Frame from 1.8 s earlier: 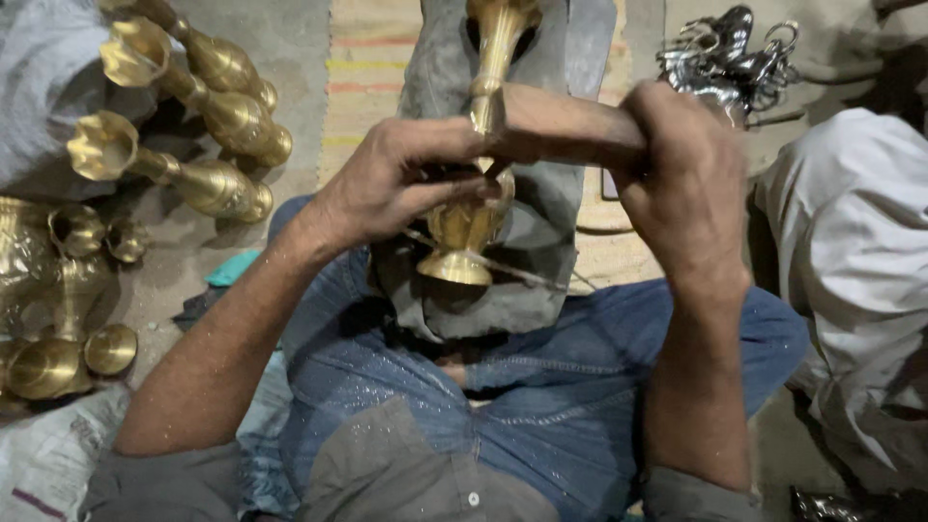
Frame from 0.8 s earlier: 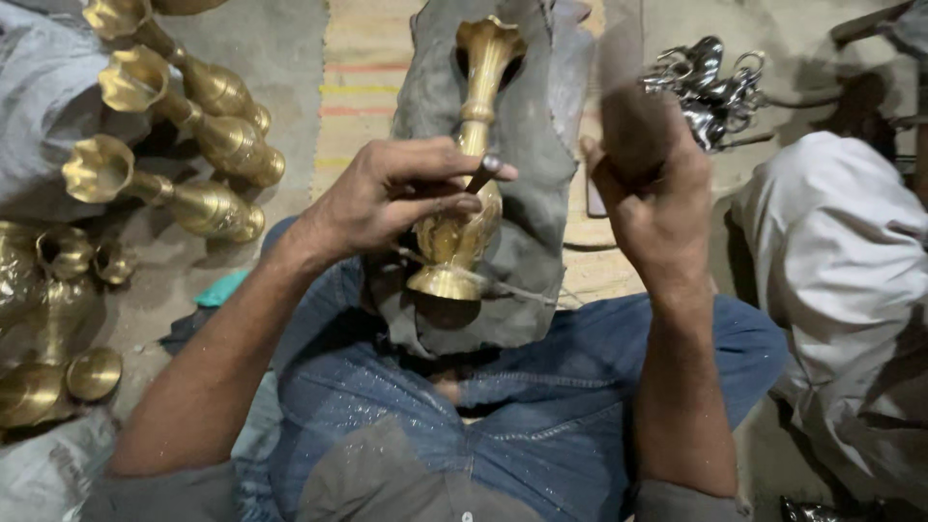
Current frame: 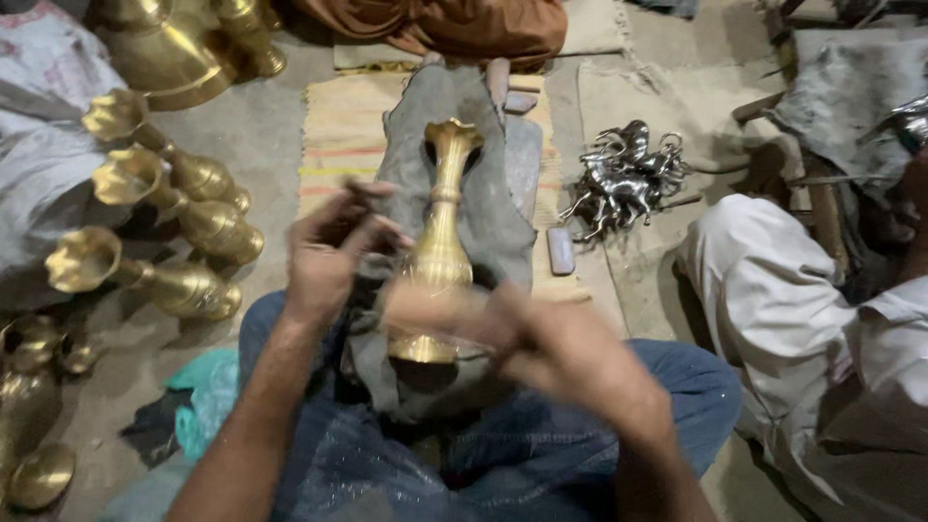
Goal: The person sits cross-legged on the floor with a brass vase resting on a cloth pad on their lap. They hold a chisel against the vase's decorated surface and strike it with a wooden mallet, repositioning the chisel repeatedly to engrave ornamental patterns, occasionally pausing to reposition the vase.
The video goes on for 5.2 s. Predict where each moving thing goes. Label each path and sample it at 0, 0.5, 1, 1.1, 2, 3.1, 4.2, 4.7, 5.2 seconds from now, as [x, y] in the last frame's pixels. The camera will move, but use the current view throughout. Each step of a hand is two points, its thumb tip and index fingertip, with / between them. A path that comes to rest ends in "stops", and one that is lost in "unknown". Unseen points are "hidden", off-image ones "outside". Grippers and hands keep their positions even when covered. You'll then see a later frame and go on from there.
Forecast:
small metal chisel: [362, 203] [338, 204] [349, 205] [350, 206] [315, 234] [424, 265] [429, 280] [423, 266] [427, 274]
flat wooden mallet: [471, 319] hidden hidden hidden [429, 489] [528, 209] [555, 226] [527, 214] [550, 225]
left hand: [379, 221]/[385, 197] [355, 221]/[351, 207] [362, 222]/[360, 209] [364, 218]/[362, 207] [338, 242]/[333, 226] [436, 291]/[422, 252] [444, 291]/[426, 271] [441, 291]/[425, 254] [435, 290]/[424, 257]
right hand: [509, 359]/[506, 327] [464, 450]/[445, 414] [406, 444]/[391, 430] [387, 450]/[389, 443] [474, 509]/[449, 465] [521, 209]/[522, 185] [538, 226]/[548, 205] [526, 218]/[545, 198] [535, 226]/[548, 209]

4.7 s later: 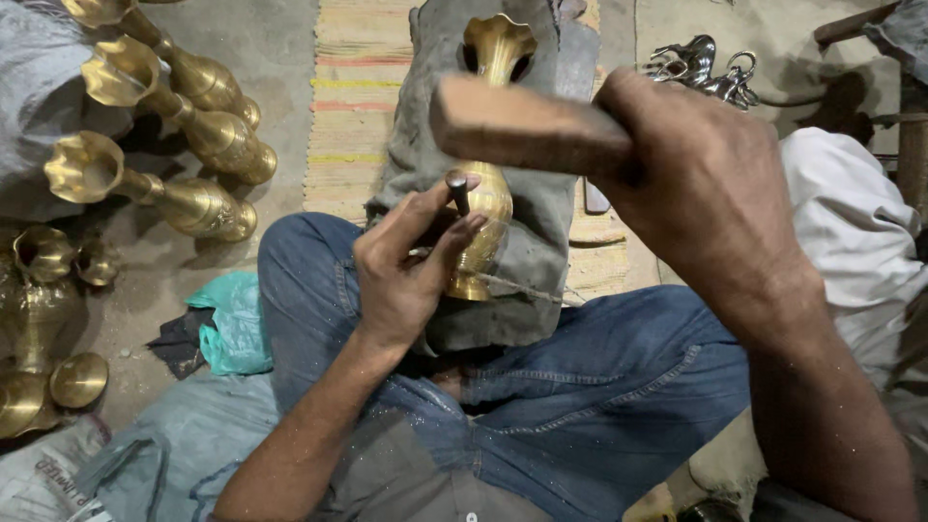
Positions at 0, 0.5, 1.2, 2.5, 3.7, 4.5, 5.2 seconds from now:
flat wooden mallet: [587, 139] [610, 154] [607, 152] [586, 118] [591, 146] [607, 157] [578, 148]
right hand: [585, 144]/[613, 119] [593, 155]/[611, 134] [593, 154]/[610, 133] [593, 149]/[616, 122] [596, 159]/[612, 132] [595, 158]/[609, 137] [591, 157]/[605, 138]

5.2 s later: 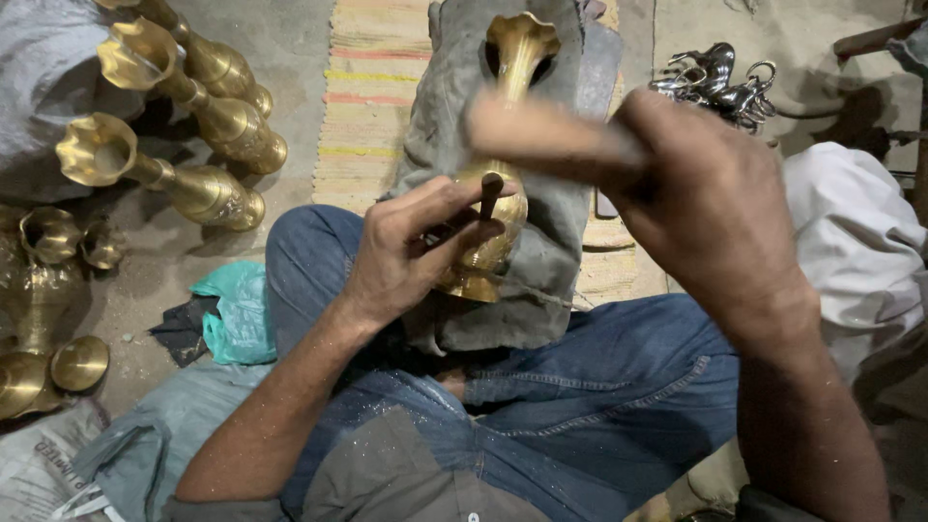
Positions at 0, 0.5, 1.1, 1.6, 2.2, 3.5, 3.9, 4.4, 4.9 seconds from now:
small metal chisel: [489, 197] [487, 199] [486, 204] [482, 216] [480, 205] [479, 219] [479, 211] [470, 215] [480, 214]
flat wooden mallet: [602, 152] [607, 143] [605, 138] [616, 174] [601, 157] [607, 179] [612, 145] [624, 167] [607, 163]
left hand: [487, 235]/[495, 184] [484, 236]/[493, 191] [482, 237]/[489, 189] [484, 240]/[488, 195] [478, 242]/[486, 199] [476, 244]/[488, 213] [477, 241]/[490, 200] [470, 237]/[468, 195] [482, 247]/[488, 204]
right hand: [615, 162]/[631, 144] [617, 170]/[635, 147] [603, 167]/[634, 150] [622, 165]/[628, 159] [614, 176]/[630, 152] [600, 173]/[606, 163] [605, 184]/[626, 151] [619, 157]/[626, 137] [607, 177]/[627, 155]

